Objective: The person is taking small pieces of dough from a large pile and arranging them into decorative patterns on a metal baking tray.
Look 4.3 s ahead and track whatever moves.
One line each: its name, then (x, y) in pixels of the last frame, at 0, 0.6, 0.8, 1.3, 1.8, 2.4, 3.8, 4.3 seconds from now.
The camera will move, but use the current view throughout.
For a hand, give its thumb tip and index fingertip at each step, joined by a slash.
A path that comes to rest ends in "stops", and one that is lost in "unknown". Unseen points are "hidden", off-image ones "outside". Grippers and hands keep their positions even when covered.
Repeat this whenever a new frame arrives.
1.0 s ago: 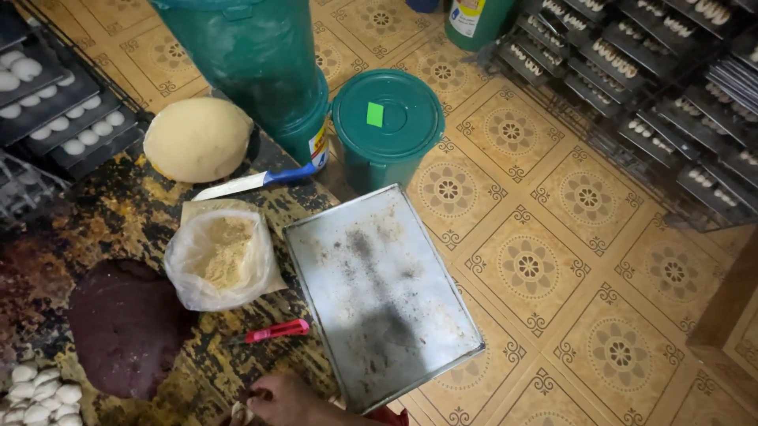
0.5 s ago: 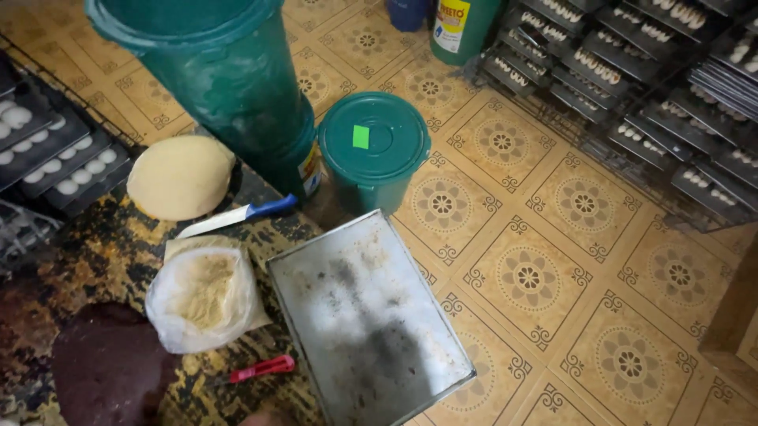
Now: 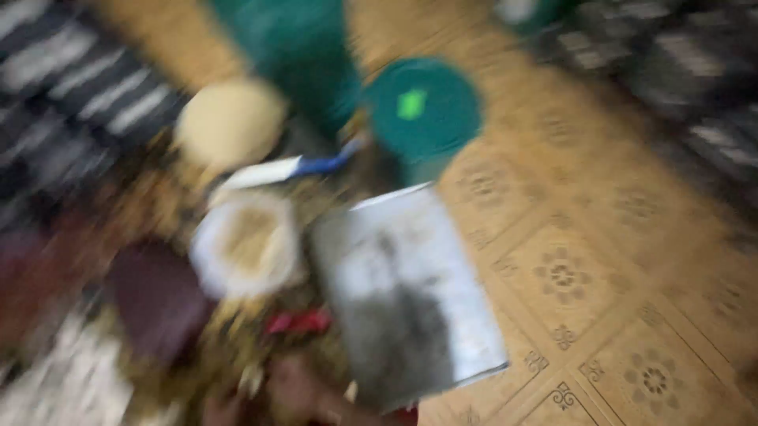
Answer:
small white dough piece: (250, 381) (232, 375) (239, 373) (244, 372) (242, 385) (245, 381) (332, 239) (332, 239)
left hand: (246, 386)/(241, 379) (221, 393)/(221, 380) (216, 385)/(216, 382) (224, 395)/(207, 376) (220, 407)/(214, 392) (230, 403)/(213, 386) unknown
right hand: (272, 379)/(273, 390) (239, 402)/(227, 380) (238, 408)/(219, 388) (232, 385)/(227, 377) (238, 394)/(225, 382) (244, 388)/(240, 379) (382, 315)/(381, 303) (471, 300)/(461, 283)

